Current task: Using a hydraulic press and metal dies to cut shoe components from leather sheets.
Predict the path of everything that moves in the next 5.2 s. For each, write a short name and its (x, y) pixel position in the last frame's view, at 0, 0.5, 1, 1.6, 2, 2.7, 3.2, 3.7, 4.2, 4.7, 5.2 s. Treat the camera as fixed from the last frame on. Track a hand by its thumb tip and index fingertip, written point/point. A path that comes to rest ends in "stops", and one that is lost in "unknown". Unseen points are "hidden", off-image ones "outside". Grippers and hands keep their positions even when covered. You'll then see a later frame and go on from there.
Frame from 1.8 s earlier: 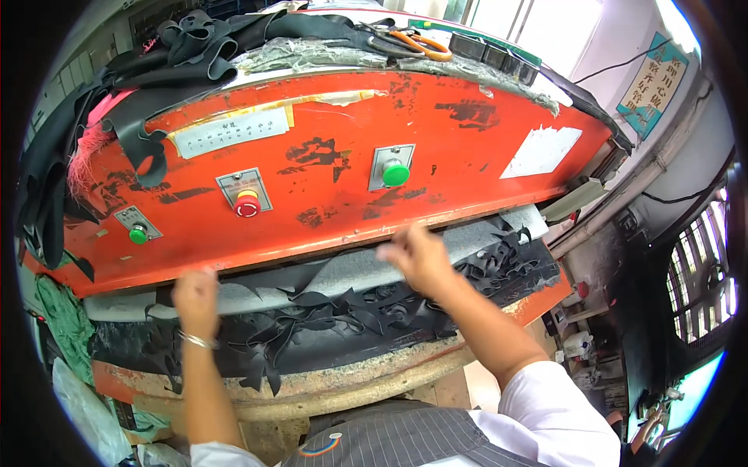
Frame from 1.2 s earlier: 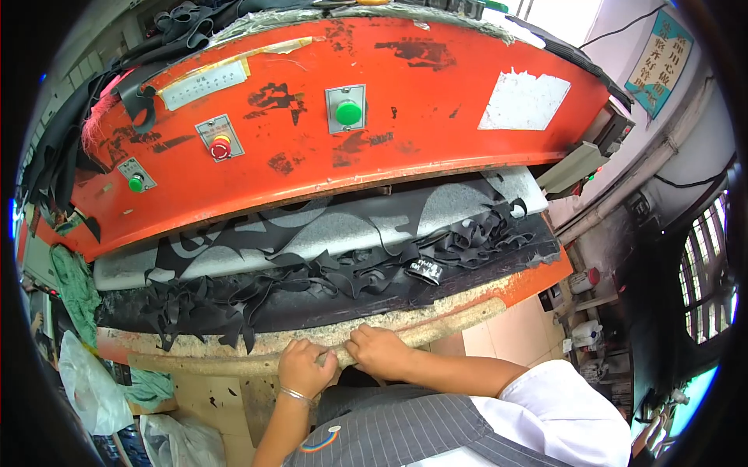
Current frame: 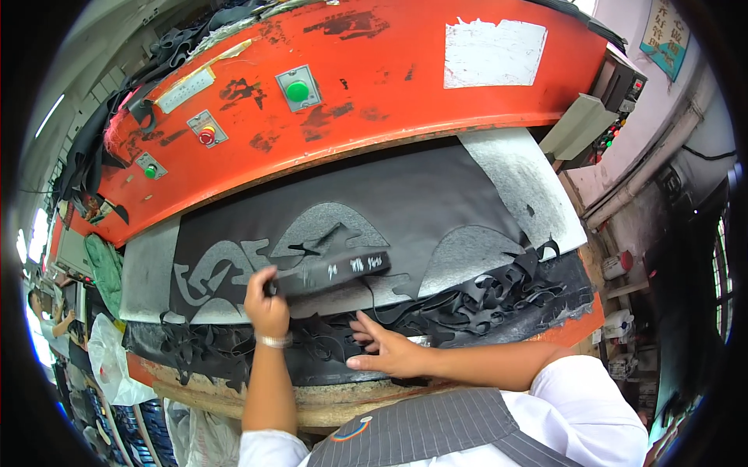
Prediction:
large arch-shaped metal cutting die: (330, 272) (359, 195) (407, 209) (414, 212) (412, 211) hidden hidden (403, 194) (369, 262) (402, 377) outside
sliding press table with wooden handle: (351, 339) (351, 339) (351, 339) (351, 339) (351, 339) (351, 339) (350, 328) (362, 322) (304, 369) stops
left hand: (271, 288)/(268, 271) (390, 282)/(370, 255) (391, 255)/(379, 241) (390, 258)/(379, 245) (384, 258)/(370, 239) (158, 286)/(167, 293) (363, 400)/(358, 395) (365, 384)/(360, 384) (357, 331)/(361, 301) (387, 417)/(408, 370) outside/(346, 447)
right hand: (345, 365)/(353, 315) (382, 270)/(383, 170) (429, 244)/(399, 199) (448, 238)/(458, 217) (447, 243)/(457, 215) (345, 293)/(363, 265) (429, 396)/(428, 375) (405, 253)/(397, 202) (416, 312)/(402, 259) (447, 427)/(437, 383) outside

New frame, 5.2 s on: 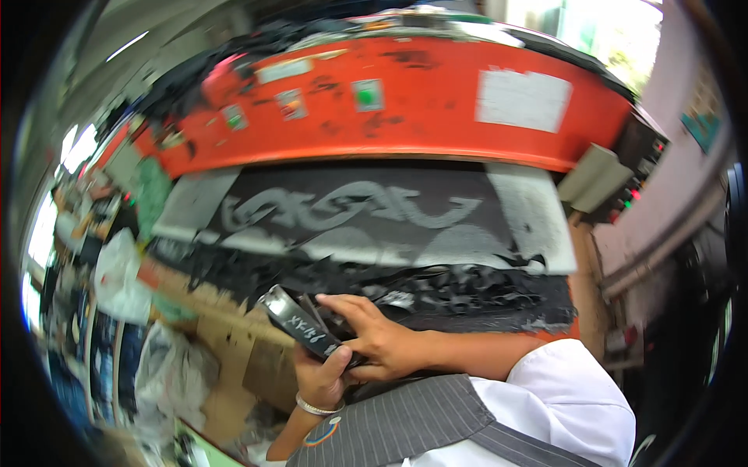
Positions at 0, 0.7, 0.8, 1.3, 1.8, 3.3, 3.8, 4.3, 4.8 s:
large arch-shaped metal cutting die: (306, 327) (276, 441) (278, 440) (328, 366) (433, 300) (460, 185) (465, 189) stops
stack of cut black leather pieces: hidden (271, 452) (282, 448) outside hidden hidden hidden hidden hidden
left hand: (346, 351)/(325, 314) (289, 454)/(278, 437) (306, 459)/(298, 446) outside outside (406, 195)/(402, 182) (412, 182)/(410, 177) stops
right hand: (352, 371)/(328, 347) outside/(303, 461) outside/(309, 460) (363, 385)/(362, 374) (446, 303)/(467, 296) (488, 206)/(499, 196) (492, 230)/(507, 214) stops

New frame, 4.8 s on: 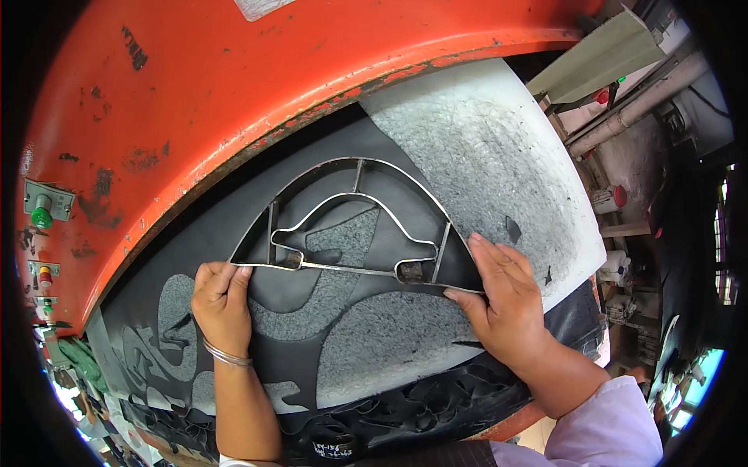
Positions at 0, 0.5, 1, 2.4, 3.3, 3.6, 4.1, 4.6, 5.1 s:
large arch-shaped metal cutting die: (355, 225) (396, 184) (379, 193) (426, 191) (392, 184) (386, 186) (393, 185) (283, 395) hidden
left hand: (245, 269)/(239, 265) (237, 278)/(231, 277) (240, 276)/(234, 271) (207, 271)/(191, 240) (220, 288)/(197, 253) (222, 290)/(200, 256) (226, 289)/(206, 256) (247, 276)/(232, 242) (153, 356)/(133, 343)
right hand: (456, 294)/(475, 246) (465, 299)/(478, 244) (467, 298)/(478, 245) (463, 284)/(483, 205) (482, 294)/(493, 231) (483, 296)/(493, 231) (486, 295)/(494, 231) (474, 281)/(488, 235) (395, 380)/(420, 338)

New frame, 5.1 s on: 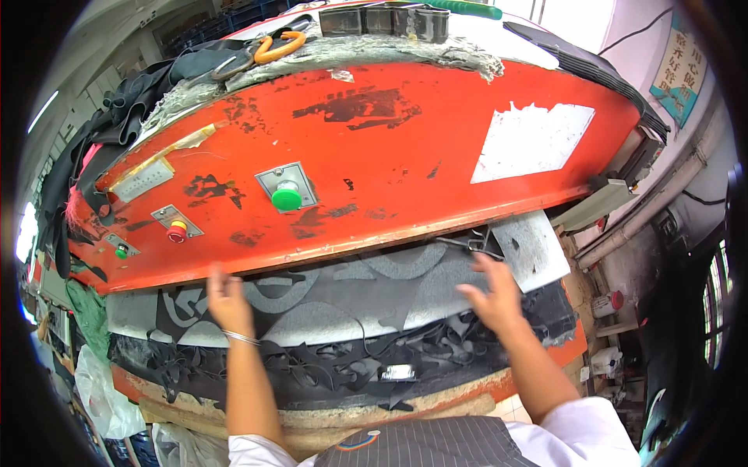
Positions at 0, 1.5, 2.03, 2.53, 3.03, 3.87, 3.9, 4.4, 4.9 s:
large arch-shaped metal cutting die: (470, 242) (470, 242) (453, 212) (534, 210) (356, 396) (320, 369) (322, 370) (300, 372) (300, 372)
small curved metal cutting die: (399, 372) (399, 372) (399, 372) (399, 372) (399, 372) (400, 340) (402, 340) (394, 272) (378, 274)
sliding press table with wooden handle: (345, 368) (357, 350) (345, 352) stops
left hand: (238, 274)/(222, 258) (368, 380)/(364, 384) (401, 263)/(388, 240) (403, 269)/(390, 247) (229, 402)/(229, 389) (290, 399)/(268, 364) (288, 397)/(268, 362) (328, 330)/(325, 313) (374, 293)/(367, 274)
right hand: (457, 289)/(475, 252) (448, 264)/(468, 231) (448, 243)/(468, 222) (544, 245)/(550, 238) (391, 407)/(391, 375) (406, 356)/(408, 332) (410, 354)/(412, 330) (383, 284)/(393, 258) (399, 288)/(398, 256)

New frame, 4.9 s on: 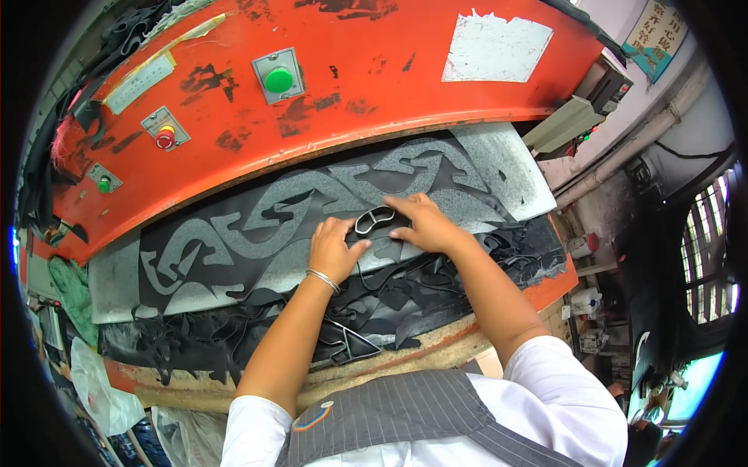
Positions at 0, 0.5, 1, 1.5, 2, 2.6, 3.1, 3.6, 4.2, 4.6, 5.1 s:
small curved metal cutting die: (374, 219) (378, 224) (349, 226) (370, 218) (384, 213) (330, 219) hidden hidden (264, 247) (220, 274) (183, 275)
sliding press table with wooden handle: (339, 321) (339, 321) (339, 321) (310, 297) (312, 306) (278, 324) (278, 324) (272, 323) (262, 323) (252, 319) (252, 319)
left hand: (366, 242)/(356, 223) (366, 245)/(360, 224) (100, 226)/(112, 228) (322, 376)/(315, 367) (336, 379)/(327, 372) (235, 318)/(237, 322) (108, 257)/(124, 272) (260, 371)/(259, 375) (268, 386)/(265, 382) (218, 349)/(218, 348) (99, 241)/(103, 250)
right hand: (393, 235)/(389, 200) (405, 237)/(398, 213) (317, 177)/(338, 151) (400, 240)/(413, 235) (390, 219)/(401, 196) (343, 232)/(354, 198) (329, 176)/(351, 163) (360, 232)/(380, 209) (312, 240)/(319, 216) (270, 263)/(272, 242) (290, 117)/(336, 79)

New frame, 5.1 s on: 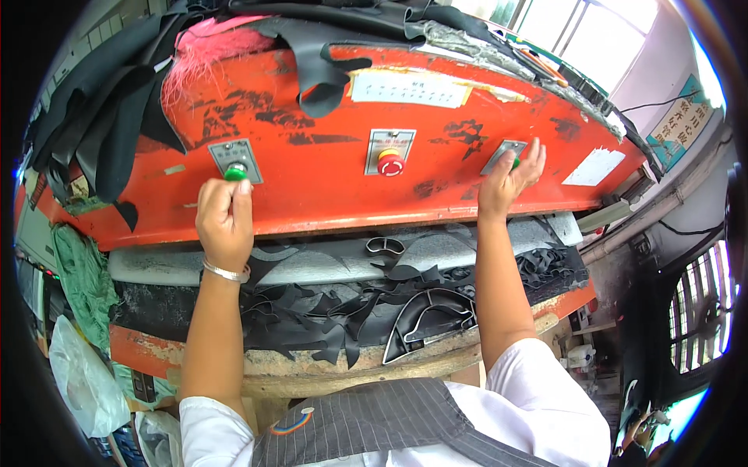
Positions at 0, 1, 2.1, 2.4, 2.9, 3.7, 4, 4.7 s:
small curved metal cutting die: (385, 246) (381, 250) (317, 251) hidden hidden (261, 265) (258, 268) hidden
sliding press table with wooden handle: (356, 315) (341, 320) (310, 325) (310, 325) (303, 323) (307, 327) stops
left hand: (245, 185)/(239, 199) (301, 376)/(298, 377) (263, 242)/(261, 242) (253, 245)/(249, 249) (255, 378)/(253, 379) (246, 277)/(241, 265) (243, 279)/(239, 267) (266, 225)/(265, 223)
right hand: (498, 152)/(527, 140) (390, 257)/(404, 239) (457, 179)/(487, 168) (510, 169)/(541, 174) (358, 256)/(374, 254) (265, 277)/(272, 257) (262, 280)/(265, 260) (543, 163)/(566, 170)

